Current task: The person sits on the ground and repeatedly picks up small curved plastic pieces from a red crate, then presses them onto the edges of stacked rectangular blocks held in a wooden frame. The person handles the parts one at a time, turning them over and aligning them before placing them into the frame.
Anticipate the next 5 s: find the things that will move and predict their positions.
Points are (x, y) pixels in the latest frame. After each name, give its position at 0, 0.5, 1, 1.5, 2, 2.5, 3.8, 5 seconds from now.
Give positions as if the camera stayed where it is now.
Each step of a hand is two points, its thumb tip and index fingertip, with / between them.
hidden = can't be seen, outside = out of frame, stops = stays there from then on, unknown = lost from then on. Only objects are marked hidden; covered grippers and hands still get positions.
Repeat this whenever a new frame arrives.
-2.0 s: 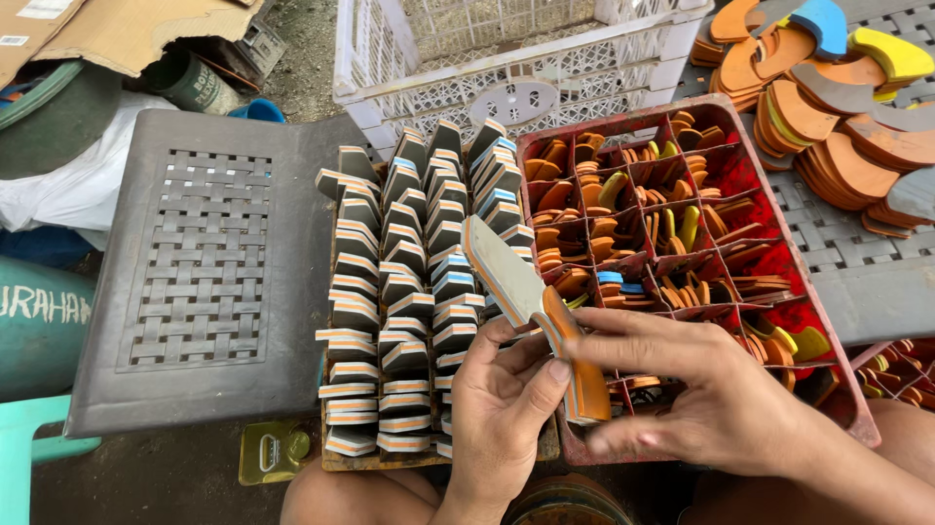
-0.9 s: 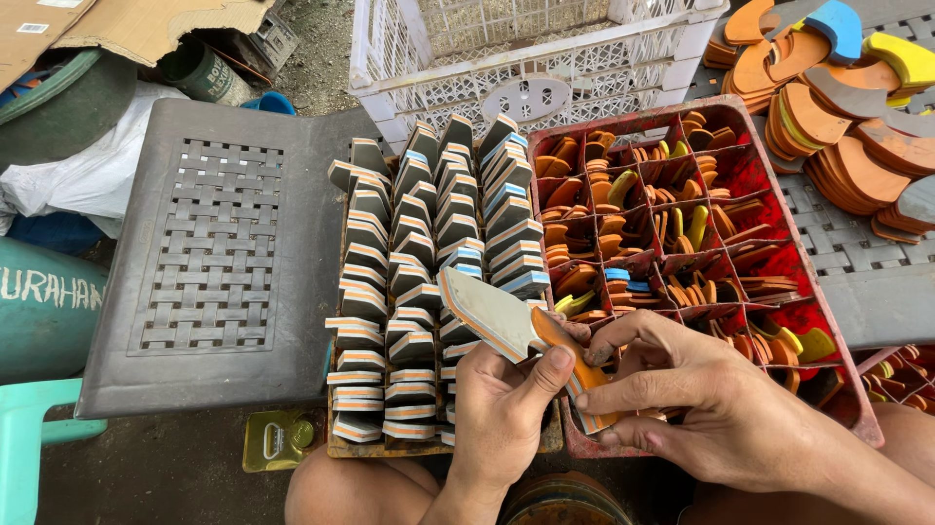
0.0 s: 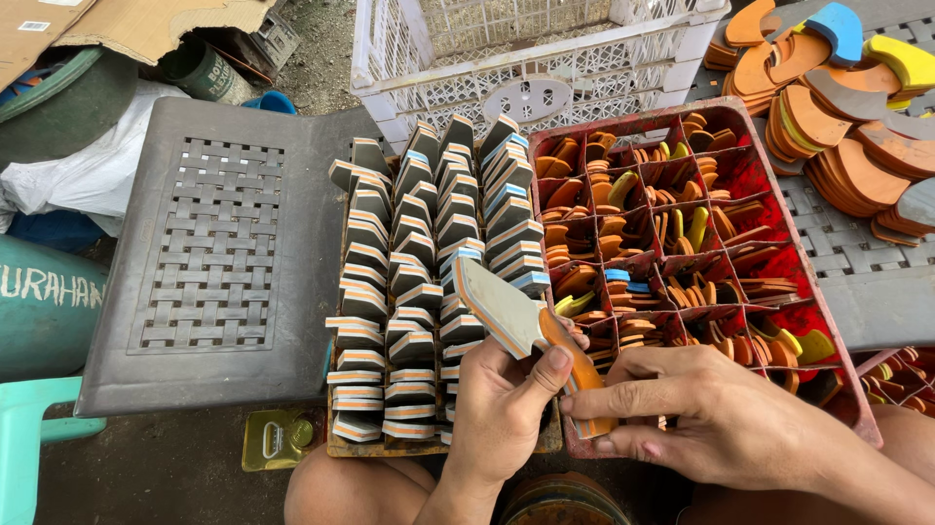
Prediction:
grey layered foam blank with orange stripes: (519, 321) (522, 326) (527, 321) (543, 349) (601, 346) (628, 298) (660, 300) (624, 335)
curved orange foam piece: (577, 370) (579, 379) (582, 384) (596, 404) (615, 403) (627, 386) (628, 376) (636, 384)
left hand: (565, 351)/(576, 342) (567, 358)/(581, 354) (567, 357)/(583, 345) (582, 380)/(590, 352) (600, 394)/(577, 301) (609, 397)/(633, 413) (646, 435)/(600, 323) (627, 414)/(624, 369)
right hand: (615, 454)/(570, 415) (627, 460)/(570, 427) (624, 466)/(563, 426) (659, 478)/(595, 398) (618, 375)/(608, 322) (677, 355)/(640, 306) (695, 362)/(644, 271) (644, 349)/(609, 299)

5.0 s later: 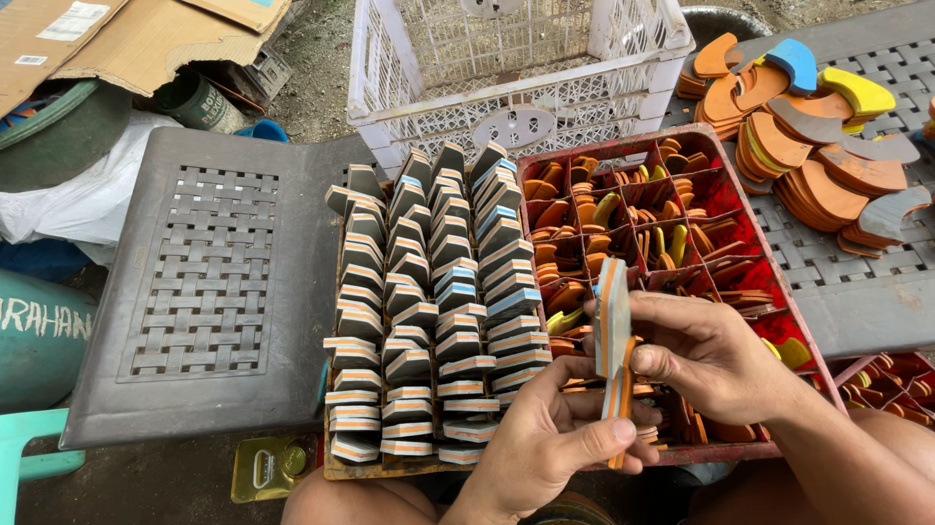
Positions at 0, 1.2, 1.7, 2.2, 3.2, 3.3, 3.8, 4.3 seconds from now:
grey layered foam blank with orange stripes: (614, 347) (627, 275) (628, 275) (621, 280) (596, 328) (602, 311) (456, 291) (456, 283)
curved orange foam piece: (627, 394) (627, 362) (631, 359) (626, 367) (596, 377) (601, 370) hidden hidden
left hand: (619, 423)/(615, 381) (646, 441)/(595, 416) (655, 437)/(557, 338) (647, 420)/(601, 345) (610, 390)/(603, 367) (610, 390)/(587, 345) (528, 376)/(493, 323) (466, 367)/(484, 305)
right hand: (633, 360)/(598, 314) (634, 327)/(640, 299) (637, 313)/(652, 286) (624, 334)/(639, 309) (615, 366)/(615, 353) (623, 355)/(622, 342) (599, 403)/(596, 386) (589, 420)/(585, 406)

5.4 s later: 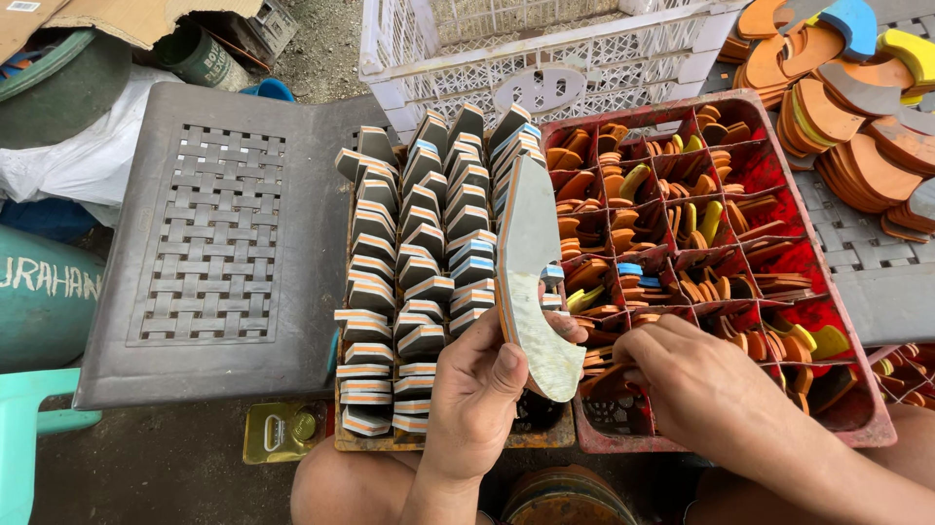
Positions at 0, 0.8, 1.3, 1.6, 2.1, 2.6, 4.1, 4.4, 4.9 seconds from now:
grey layered foam blank with orange stripes: (527, 270) (531, 273) (534, 271) (539, 274) (570, 285) (611, 290) (554, 271) (565, 275) (576, 280)
curved orange foam piece: (606, 376) (631, 393) (660, 429) (716, 404) (669, 323) (636, 353) (573, 341) (581, 341) (595, 359)
left hand: (512, 349)/(549, 301) (518, 350)/(552, 302) (519, 347)/(553, 303) (524, 347)/(558, 303) (573, 380)/(590, 325) (638, 390)/(617, 316) (541, 342)/(568, 313) (552, 348)/(579, 313) (589, 386)/(597, 325)
right hand: (659, 379)/(623, 354) (695, 411)/(673, 387) (724, 450)/(706, 422) (762, 389)/(749, 371) (672, 357)/(663, 286) (651, 379)/(636, 312) (642, 418)/(621, 381) (656, 383)/(622, 374) (682, 418)/(649, 404)

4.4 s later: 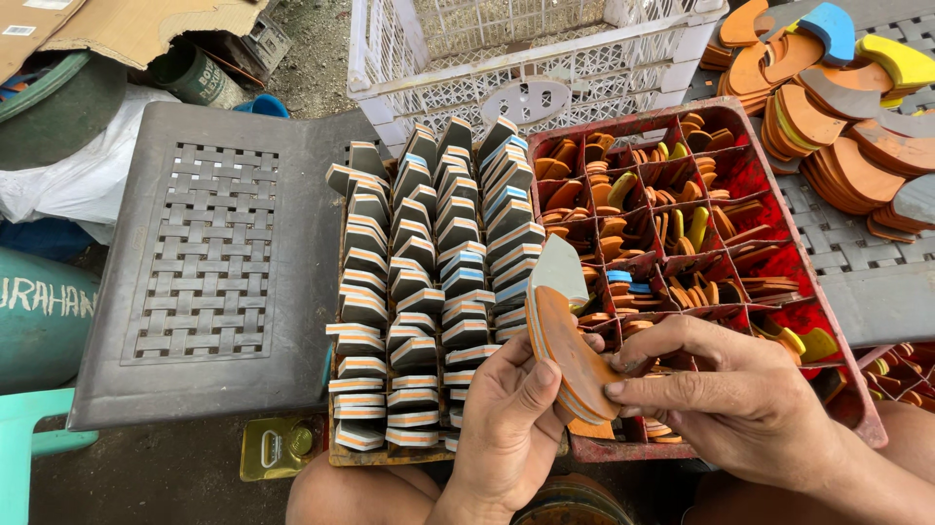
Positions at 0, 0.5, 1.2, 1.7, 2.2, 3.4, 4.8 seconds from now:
grey layered foam blank with orange stripes: (555, 289) (566, 294) (615, 317) (612, 321) (623, 346) (643, 341) (699, 397)
curved orange foam piece: hidden hidden (605, 380) (602, 378) (595, 406) (634, 414) (698, 471)
curved orange foam piece: (573, 354) (586, 372) (638, 378) (634, 378) (637, 435) (660, 417) (722, 476)
left hand: (543, 363)/(570, 326) (580, 401)/(588, 338) (647, 429)/(620, 339) (642, 423)/(613, 339) (622, 481)/(623, 346) (643, 392)/(661, 381) (678, 368)/(730, 399)
right hand: (648, 395)/(613, 388) (675, 430)/(640, 418) (640, 381)/(639, 351) (638, 380)/(637, 361) (707, 307)/(654, 273) (640, 365)/(615, 301) (789, 368)/(669, 371)

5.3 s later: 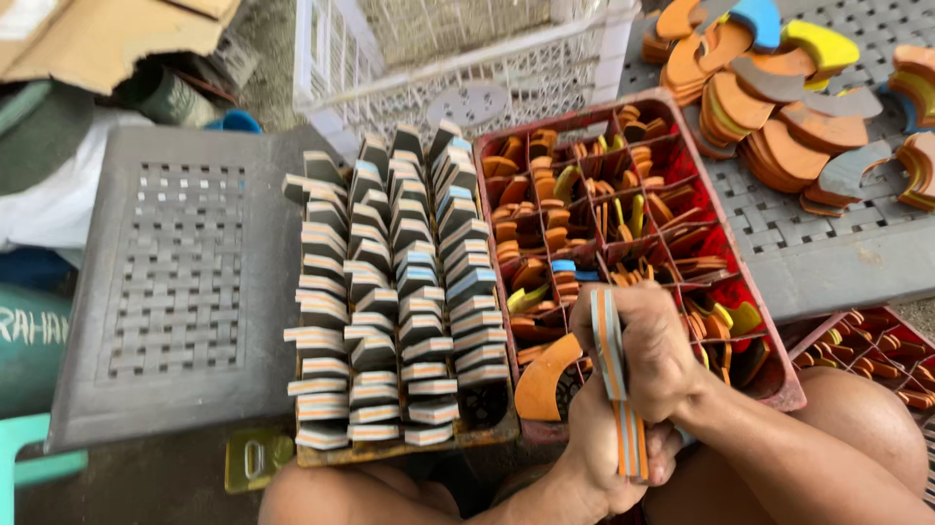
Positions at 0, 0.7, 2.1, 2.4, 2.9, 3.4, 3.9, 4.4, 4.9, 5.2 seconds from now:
grey layered foam blank with orange stripes: (614, 372) outside hidden hidden hidden hidden hidden hidden hidden hidden
curved orange foam piece: (640, 440) outside hidden hidden hidden hidden hidden hidden hidden hidden
curved orange foam piece: (545, 375) (545, 375) (546, 369) (615, 350) (609, 315) (513, 399) (507, 405) (660, 339) (597, 335) (572, 338)
grey layered foam blank with orange stripes: (484, 375) (484, 375) (484, 375) (484, 375) (484, 375) (484, 375) (479, 382) (553, 343) (468, 347) (447, 349)
left hand: (616, 359)/(654, 396) (407, 318)/(430, 328) (460, 375)/(440, 362) (460, 391)/(438, 376) (456, 402)/(432, 383) (453, 396)/(447, 375) (450, 391)/(447, 376) (456, 391)/(436, 340) (469, 392)/(468, 350) (458, 389)/(476, 353)
right hand: (652, 335)/(597, 348) outside (580, 376)/(562, 338) (644, 357)/(625, 312) (604, 327)/(586, 301) (499, 403)/(491, 362) (493, 408)/(493, 372) (607, 355)/(615, 331) (627, 287)/(571, 309) (566, 342)/(546, 295)

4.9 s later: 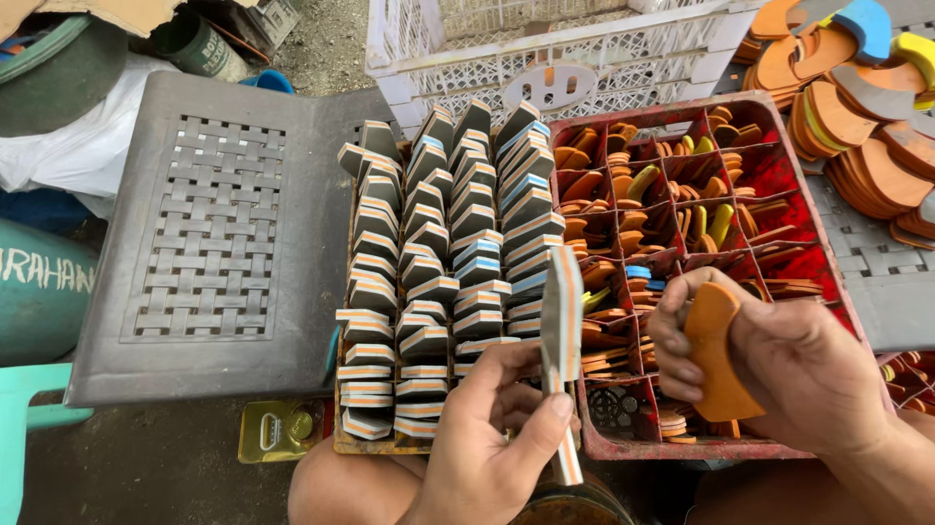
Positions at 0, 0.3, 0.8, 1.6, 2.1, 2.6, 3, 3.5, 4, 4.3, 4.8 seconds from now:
curved orange foam piece: (716, 354) (671, 351) (628, 406) (612, 416) (612, 416) (612, 418) (609, 410) (589, 399) (582, 390) (583, 390) (587, 405)
grey layered foam blank with orange stripes: (562, 350) (544, 350) (569, 367) (590, 369) (591, 370) (593, 371) (588, 366) (538, 339) (544, 338) (544, 338) (539, 350)
left hand: (568, 401)/(561, 352) (564, 398)/(577, 358) (586, 413)/(590, 373) (601, 418)/(604, 368) (602, 419)/(609, 365) (602, 417)/(606, 368) (597, 415)/(599, 364) (570, 393)/(574, 358) (568, 389)/(578, 358) (568, 389)/(581, 358) (569, 399)/(575, 361)
right hand: (764, 306)/(680, 321) (667, 356)/(640, 301) (632, 403)/(611, 357) (620, 405)/(609, 366) (622, 405)/(611, 365) (618, 402)/(602, 360) (623, 403)/(607, 358) (630, 517)/(599, 425) (602, 491)/(587, 462) (591, 485)/(576, 464) (626, 502)/(606, 396)

